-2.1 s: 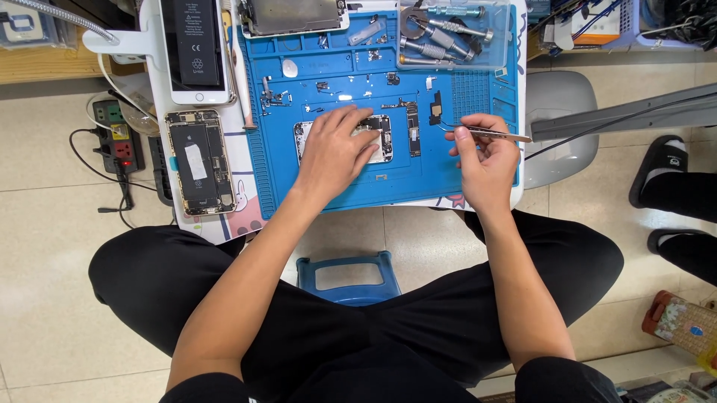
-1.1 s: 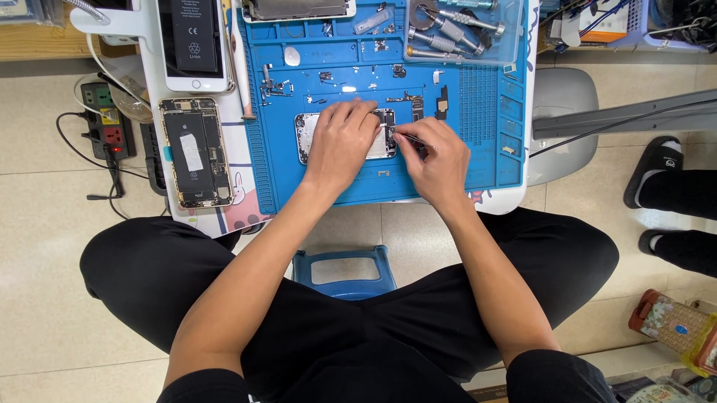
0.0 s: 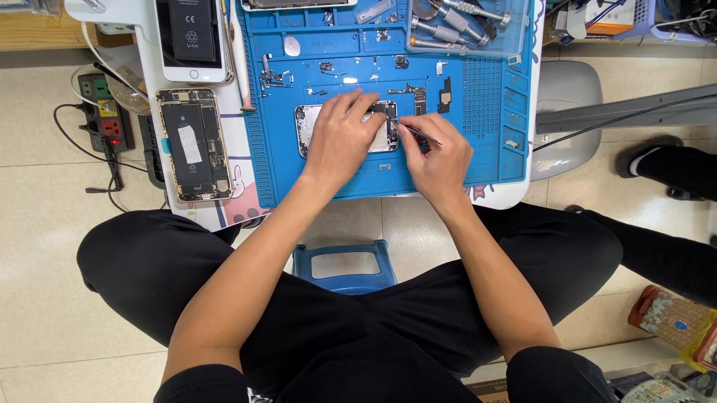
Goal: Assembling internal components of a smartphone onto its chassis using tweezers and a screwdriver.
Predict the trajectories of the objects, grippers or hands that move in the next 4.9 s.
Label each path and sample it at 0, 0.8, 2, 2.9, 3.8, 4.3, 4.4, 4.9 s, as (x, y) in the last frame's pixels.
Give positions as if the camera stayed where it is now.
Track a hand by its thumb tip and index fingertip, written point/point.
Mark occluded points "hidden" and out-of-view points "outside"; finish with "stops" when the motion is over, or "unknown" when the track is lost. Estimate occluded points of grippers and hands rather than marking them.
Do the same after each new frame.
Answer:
curved metal tweezers: (416, 132) (447, 125) (374, 209) (348, 191) (360, 193) (342, 191) stops
left hand: (377, 121)/(381, 119) (377, 120)/(380, 119) (314, 157)/(317, 153) (318, 153)/(319, 148) (324, 146)/(325, 143) stops
right hand: (402, 123)/(399, 120) (425, 116)/(424, 114) (349, 204)/(354, 201) (331, 186)/(329, 183) (343, 186)/(343, 186) (328, 187)/(327, 185) stops

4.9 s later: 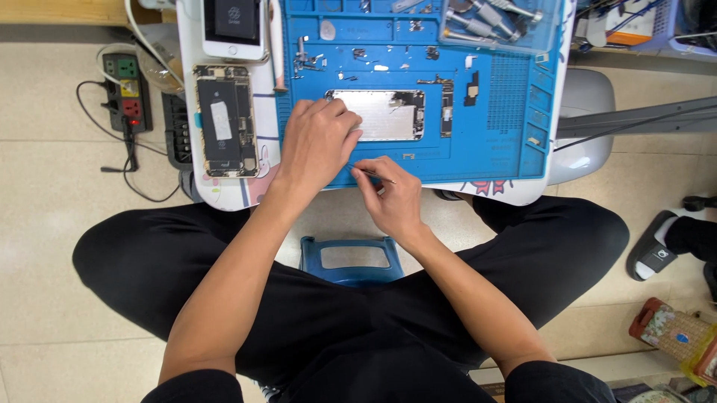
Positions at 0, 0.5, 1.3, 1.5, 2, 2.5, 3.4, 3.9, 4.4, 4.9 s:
curved metal tweezers: (372, 175) (486, 149) (618, 48) (615, 39) (561, 29) (558, 21) (489, 173) (481, 182) (452, 192) (500, 162)
left hand: (356, 131)/(356, 126) (384, 141)/(385, 132) (406, 121)/(397, 124) (407, 119)/(407, 109) (407, 120)/(408, 95) (399, 121)/(403, 96) (433, 161)/(434, 171) (426, 184)/(428, 191) (419, 192)/(420, 200) (397, 146)/(389, 148)
right hand: (356, 169)/(354, 167) (463, 133)/(460, 133) (606, 48)/(596, 55) (622, 42)/(599, 44) (552, 28)/(550, 46) (552, 20)/(562, 19) (463, 169)/(459, 165) (469, 184)/(471, 175) (438, 191)/(435, 192) (482, 156)/(487, 151)

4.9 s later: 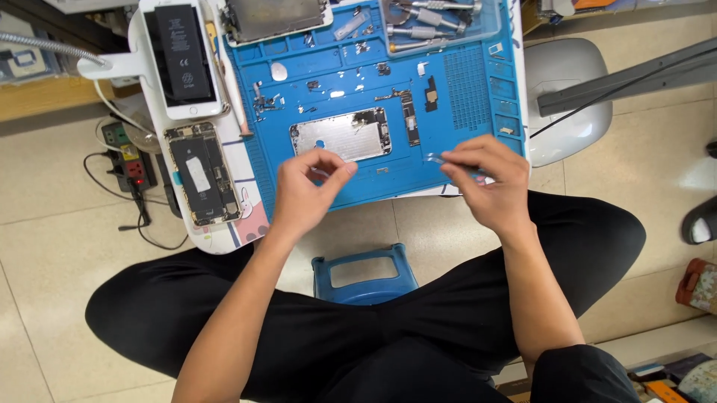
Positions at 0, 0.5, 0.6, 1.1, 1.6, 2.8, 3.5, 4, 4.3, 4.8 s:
curved metal tweezers: (457, 165) (419, 168) (411, 170) (419, 162) (452, 131) (415, 148) (403, 135) (405, 127) stops
left hand: (357, 167)/(349, 170) (323, 138)/(319, 145) (318, 137)/(315, 137) (294, 130)/(299, 120) (359, 162)/(364, 145) (371, 160)/(381, 149) (374, 159)/(383, 148) (375, 154)/(380, 151) (376, 156)/(381, 152) (375, 158)/(383, 141)
right hand: (440, 161)/(441, 157) (409, 167)/(404, 162) (402, 169)/(397, 167) (400, 155)/(397, 161) (451, 129)/(442, 125) (406, 145)/(401, 144) (401, 138)/(400, 133) (403, 130)/(401, 126) (403, 129)/(400, 126) (407, 133)/(405, 128)

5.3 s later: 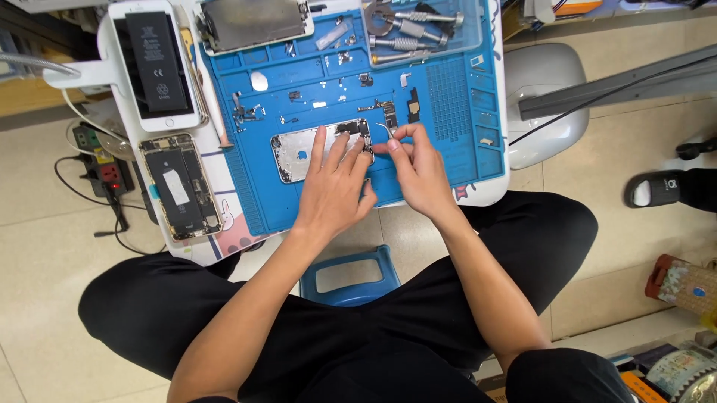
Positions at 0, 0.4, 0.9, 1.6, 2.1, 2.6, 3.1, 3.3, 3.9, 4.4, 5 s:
curved metal tweezers: (393, 138) (399, 169) (306, 205) (434, 152) (403, 163) (394, 161) (362, 175) (410, 147) (464, 122) (470, 124) (465, 130)
left hand: (368, 183)/(368, 161) (349, 173)/(341, 156) (268, 173)/(271, 162) (306, 166)/(311, 166) (366, 183)/(360, 153) (357, 173)/(367, 175) (321, 158)/(329, 156) (298, 141)/(305, 137) (274, 127)/(274, 134) (264, 130)/(266, 142) (293, 131)/(292, 116)
right hand: (394, 142)/(392, 140) (389, 167)/(390, 161) (284, 204)/(287, 179) (396, 151)/(389, 154) (382, 163)/(380, 173) (371, 160)/(361, 173) (355, 186)/(350, 184) (388, 143)/(380, 142) (439, 116)/(434, 119) (448, 117)/(446, 121) (433, 127)/(431, 128)

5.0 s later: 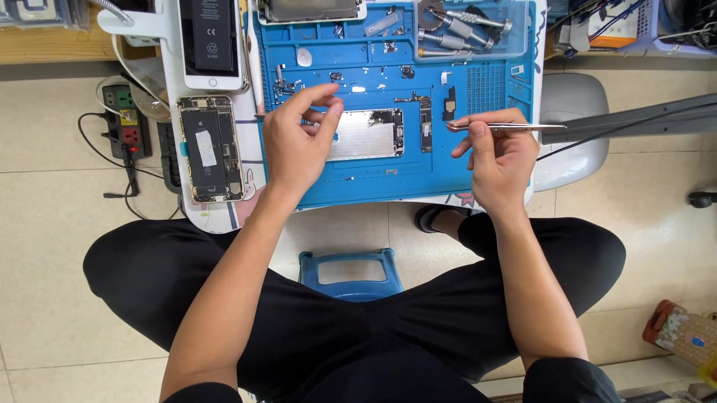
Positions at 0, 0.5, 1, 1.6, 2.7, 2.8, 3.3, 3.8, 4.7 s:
curved metal tweezers: (507, 127) (487, 160) (427, 176) (373, 187) (449, 160) (453, 157) (448, 147) (449, 148) (432, 102)
tiny metal phone component: (350, 177) (350, 177) (350, 177) (348, 179) (409, 148) (405, 151) (400, 152) (400, 154) hidden
left hand: (337, 105)/(338, 90) (347, 111)/(350, 98) (345, 116)/(349, 108) (348, 121)/(348, 113) (389, 152)/(395, 137) (391, 153)/(397, 136) (394, 157)/(398, 141) (396, 159)/(401, 142) (395, 168)/(392, 148)
right hand: (476, 119)/(472, 121) (458, 150)/(457, 150) (400, 172)/(400, 169) (358, 181)/(356, 182) (420, 149)/(419, 149) (420, 147)/(417, 148) (422, 142)/(415, 144) (421, 143)/(414, 147) (413, 111)/(410, 122)

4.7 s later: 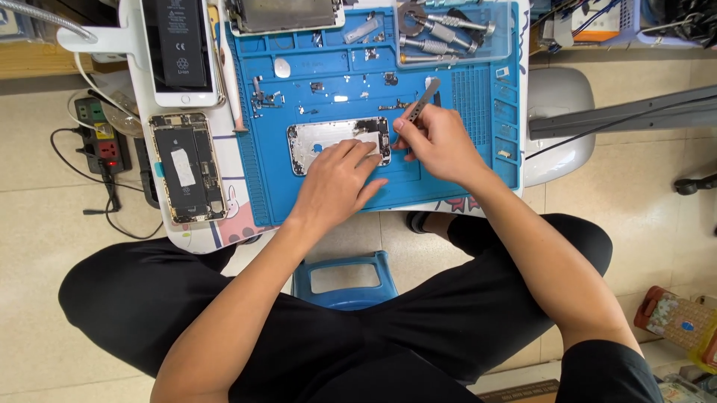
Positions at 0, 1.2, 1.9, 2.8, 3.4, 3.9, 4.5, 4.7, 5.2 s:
curved metal tweezers: (417, 111) (414, 110) (410, 111) (391, 127) (379, 125) (388, 124) (391, 122) (388, 127) (384, 130)
right hand: (398, 120)/(395, 132) (399, 124)/(393, 134) (395, 126)/(391, 134) (386, 133)/(388, 141) (380, 129)/(386, 141) (384, 126)/(391, 139) (388, 128)/(391, 136) (388, 131)/(388, 139) (388, 137)/(387, 139)

